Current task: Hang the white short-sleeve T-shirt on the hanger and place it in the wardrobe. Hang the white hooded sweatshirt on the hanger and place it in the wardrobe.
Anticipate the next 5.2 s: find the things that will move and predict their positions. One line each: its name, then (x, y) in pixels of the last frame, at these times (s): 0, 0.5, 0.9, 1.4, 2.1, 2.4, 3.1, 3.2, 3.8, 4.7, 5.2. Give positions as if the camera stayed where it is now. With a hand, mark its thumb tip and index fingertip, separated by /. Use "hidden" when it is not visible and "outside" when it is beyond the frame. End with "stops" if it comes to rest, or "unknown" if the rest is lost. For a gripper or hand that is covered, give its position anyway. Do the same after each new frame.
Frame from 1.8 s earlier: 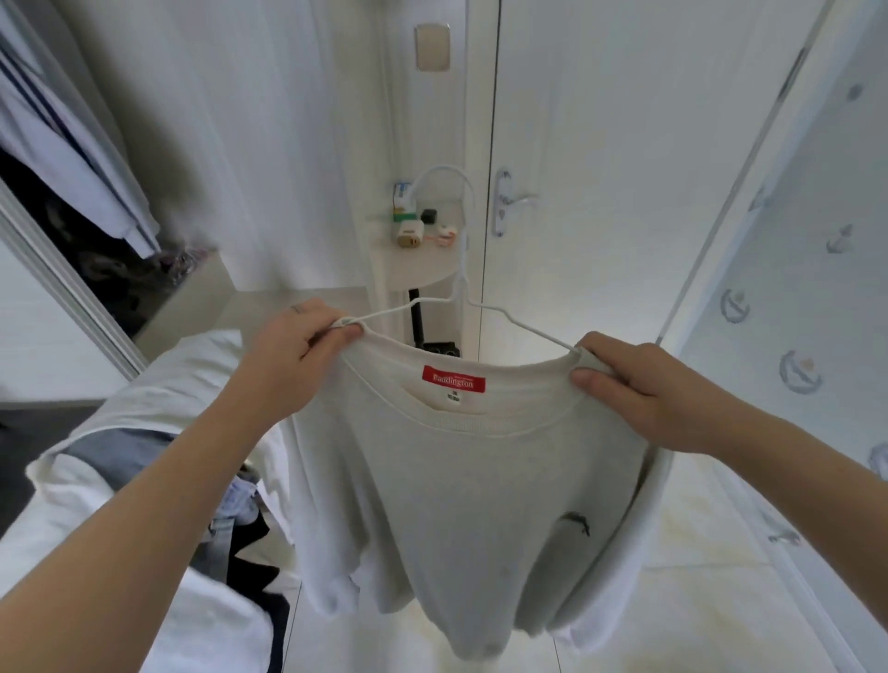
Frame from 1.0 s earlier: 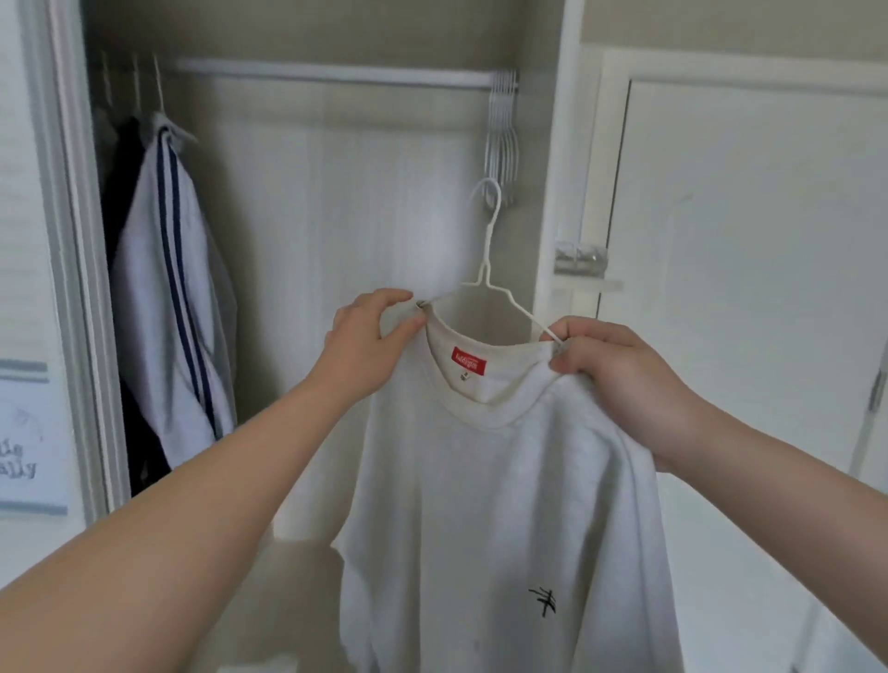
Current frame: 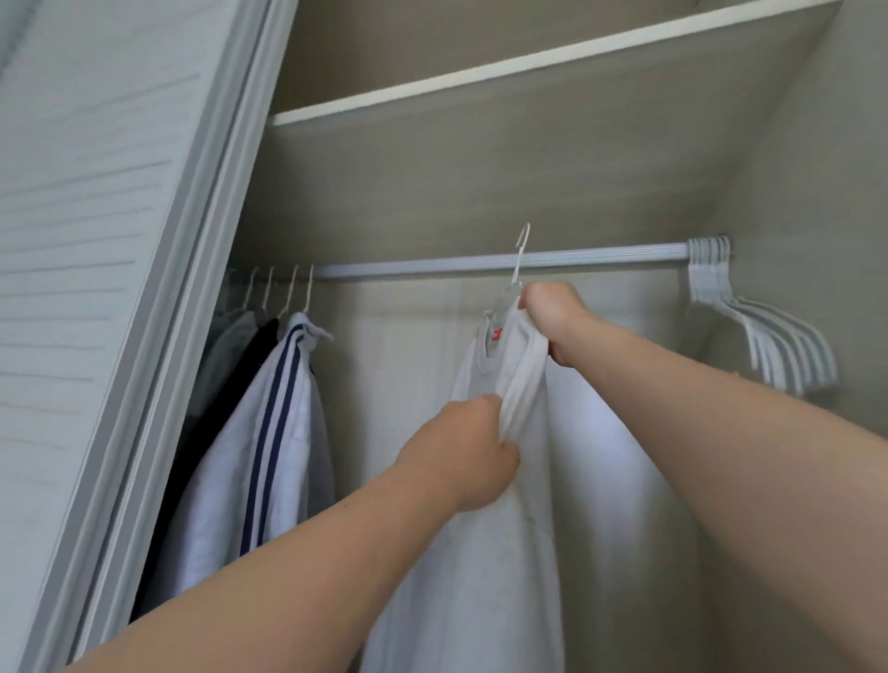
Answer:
white crew-neck shirt with red label: (486, 541) (458, 496) (417, 551) (340, 551) (290, 518) (306, 550) hidden hidden hidden hidden hidden
white wire hanger: (515, 282) (476, 307) (477, 301) (384, 321) (321, 330) (326, 332) hidden hidden hidden hidden hidden
left hand: (512, 439)/(490, 439) (443, 437)/(428, 438) (400, 469)/(380, 459) (327, 476)/(322, 459) (260, 476)/(260, 455) (224, 482)/(218, 447) unknown
right hand: (530, 309)/(524, 307) (481, 332)/(474, 330) (453, 350)/(453, 371) (392, 365)/(383, 367) (311, 355)/(317, 349) (294, 381)/(304, 349) unknown

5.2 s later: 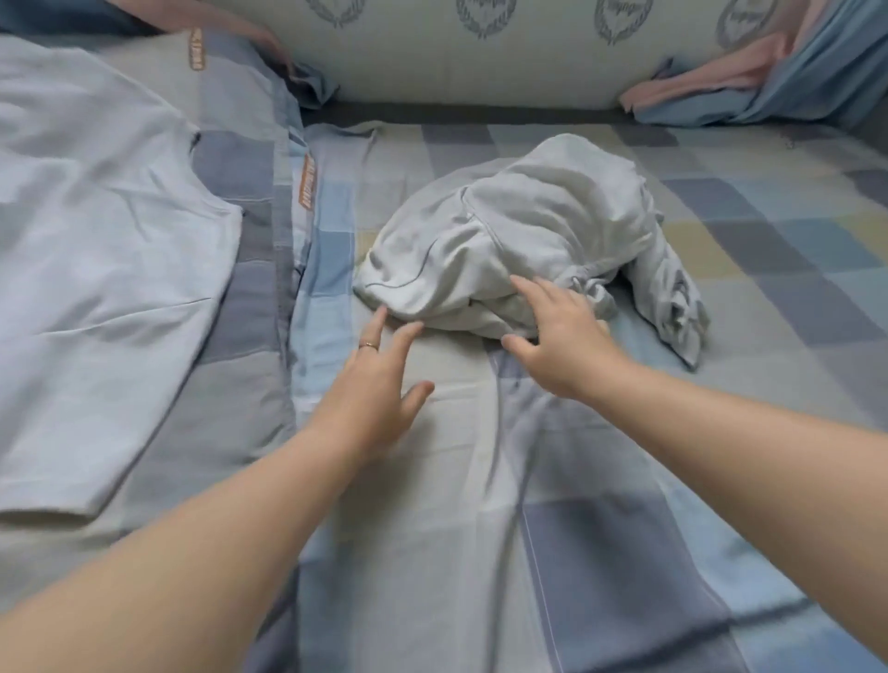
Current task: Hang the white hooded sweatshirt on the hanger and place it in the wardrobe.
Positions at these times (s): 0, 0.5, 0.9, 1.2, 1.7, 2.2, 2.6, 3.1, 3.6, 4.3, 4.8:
white hooded sweatshirt with blue letters: (527, 236) (541, 219) (533, 272) (532, 350) outside hidden hidden hidden hidden hidden hidden
left hand: (428, 386)/(417, 326) (412, 300)/(414, 293) (406, 390)/(410, 382) (456, 579)/(436, 596) unknown
right hand: (502, 335)/(513, 273) (479, 293)/(475, 265) (494, 361)/(479, 353) (657, 419)/(637, 460) unknown

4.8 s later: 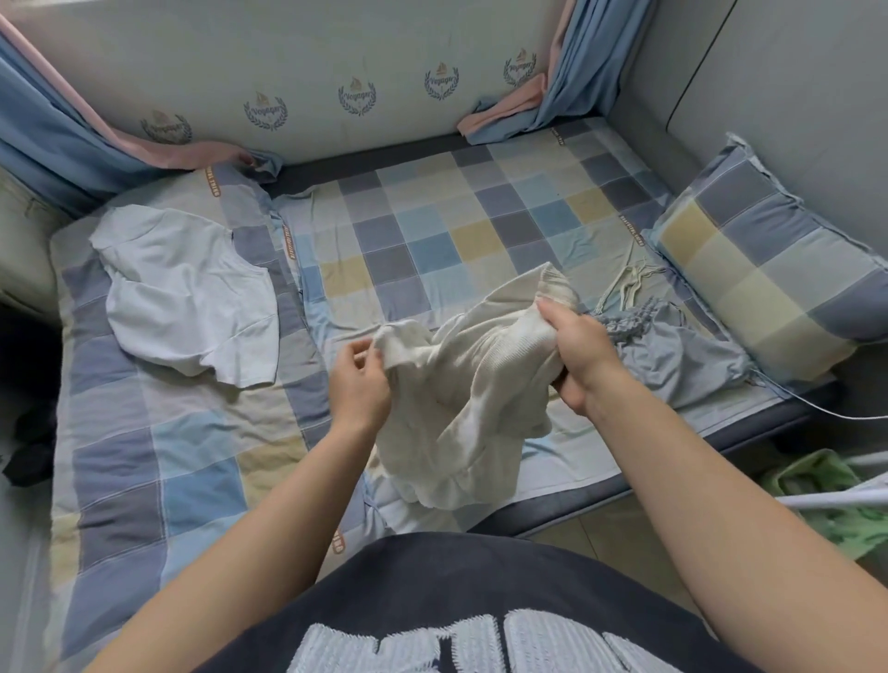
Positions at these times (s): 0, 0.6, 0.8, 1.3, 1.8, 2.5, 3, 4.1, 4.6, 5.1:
white hooded sweatshirt with blue letters: (465, 395) (423, 390) (421, 393) (431, 405) (507, 378) (398, 402) (414, 417) (410, 406) (416, 424) (449, 418)
left hand: (377, 345)/(380, 347) (398, 332)/(407, 333) (399, 323)/(423, 339) (359, 297)/(364, 313) (532, 397)/(494, 365) (382, 310)/(406, 293) (374, 351)/(349, 351) (387, 395)/(404, 353) (376, 403)/(399, 374) (374, 364)/(375, 366)
right hand: (532, 299)/(522, 314) (479, 351)/(484, 331) (446, 424)/(456, 387) (511, 350)/(523, 372) (482, 227)/(478, 252) (415, 439)/(423, 394) (437, 347)/(431, 340) (456, 396)/(475, 401) (460, 394)/(458, 392) (536, 400)/(520, 411)

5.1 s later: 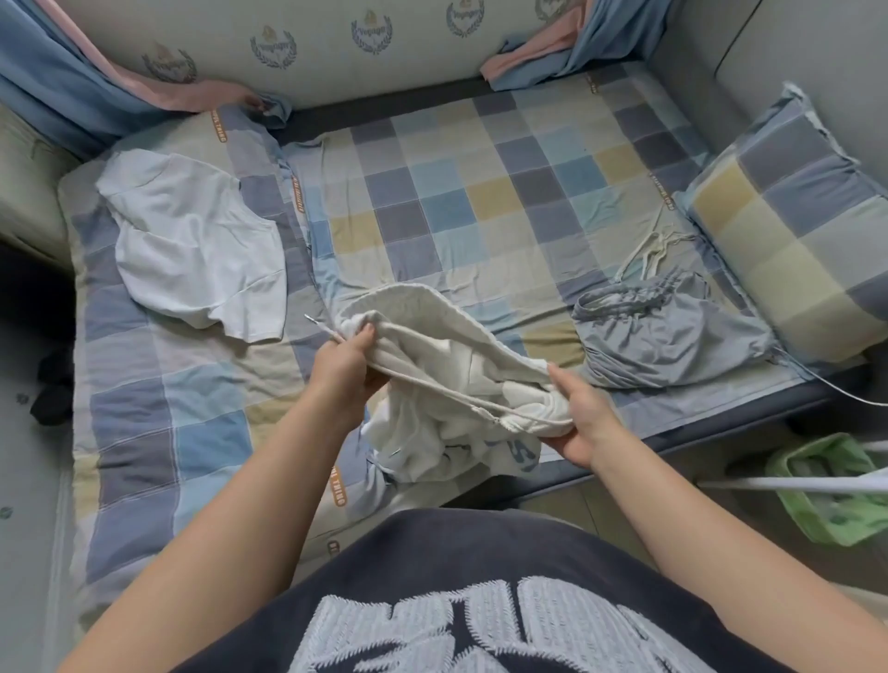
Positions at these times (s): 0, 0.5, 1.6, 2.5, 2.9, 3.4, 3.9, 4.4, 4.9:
white hooded sweatshirt with blue letters: (451, 389) (484, 400) (634, 603) hidden hidden hidden hidden hidden hidden
left hand: (375, 330)/(376, 331) (417, 371)/(413, 365) (581, 480)/(588, 471) unknown
right hand: (543, 375)/(525, 385) (579, 425)/(562, 411) outside unknown

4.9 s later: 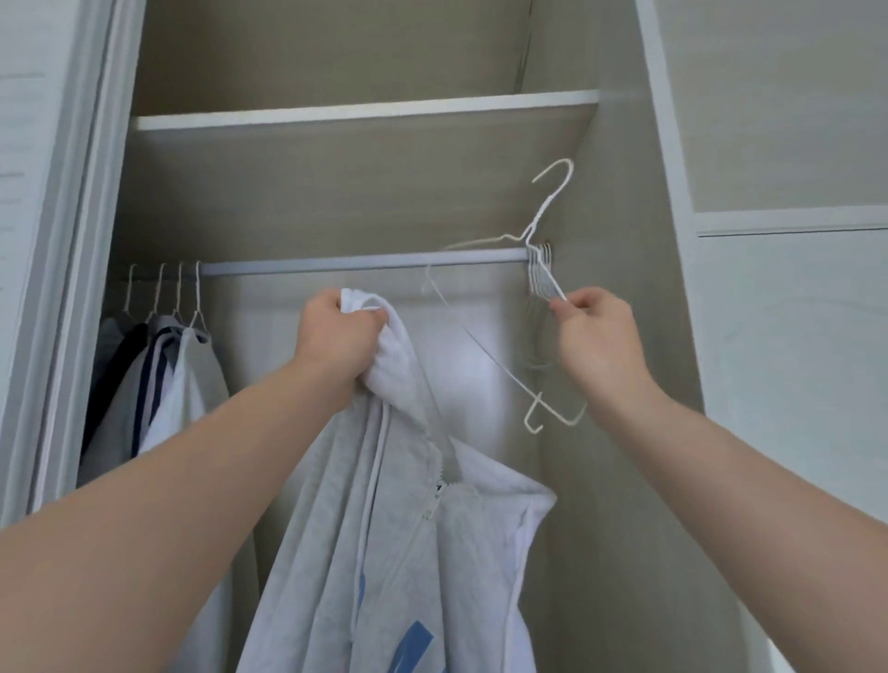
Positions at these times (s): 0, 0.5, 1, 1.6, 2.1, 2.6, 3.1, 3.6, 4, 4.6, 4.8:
white hooded sweatshirt with blue letters: (402, 513) outside hidden hidden hidden hidden hidden hidden hidden hidden hidden
white wire hanger: (524, 257) (864, 353) hidden hidden hidden hidden hidden hidden hidden hidden hidden
left hand: (374, 315)/(371, 306) (450, 311)/(435, 301) outside unknown
right hand: (562, 302)/(550, 314) (880, 243)/(813, 283) unknown

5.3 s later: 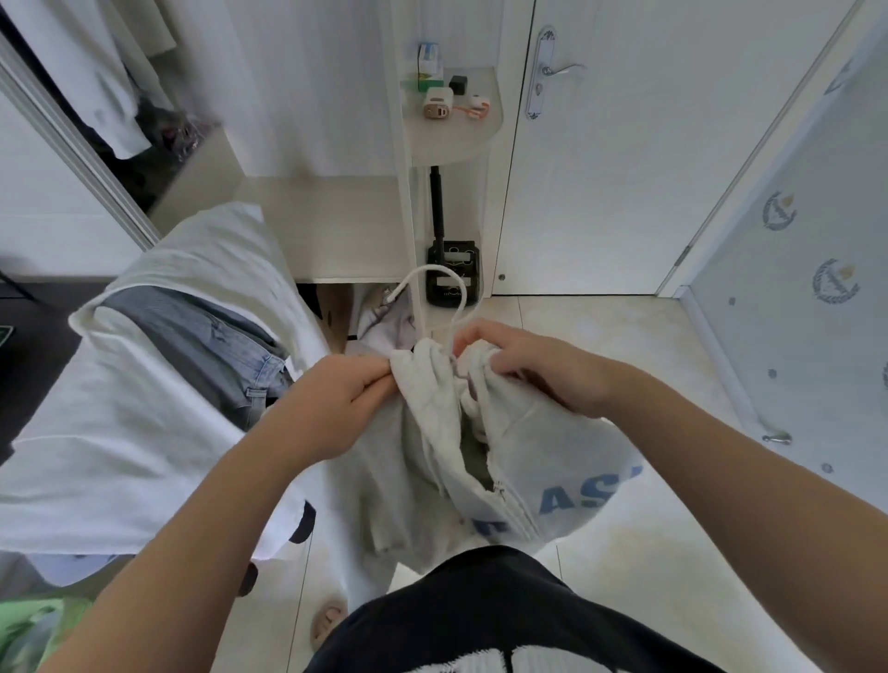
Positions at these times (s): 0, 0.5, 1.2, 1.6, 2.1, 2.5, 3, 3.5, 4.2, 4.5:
white hooded sweatshirt with blue letters: (479, 458) (489, 454) (474, 412) (484, 437) (472, 445) (455, 409) (490, 427) (463, 443) (434, 409) (431, 406)
white wire hanger: (450, 340) (514, 335) (497, 297) (497, 334) (489, 344) (517, 322) (485, 307) (498, 319) (418, 271) (424, 283)
left hand: (400, 372)/(386, 403) (388, 323)/(378, 339) (457, 379)/(447, 395) (454, 354)/(446, 369) (438, 347)/(434, 359) (375, 361)/(369, 371) (399, 296)/(379, 269) (390, 293)/(390, 277) (352, 283)/(316, 319) (358, 298)/(317, 329)
right hand: (472, 367)/(441, 367) (482, 337)/(527, 377) (473, 300)/(497, 340) (487, 348)/(515, 362) (461, 361)/(448, 378) (490, 339)/(488, 354) (455, 318)/(473, 350) (471, 328)/(486, 355) (516, 363)/(529, 281) (532, 326)/(518, 325)

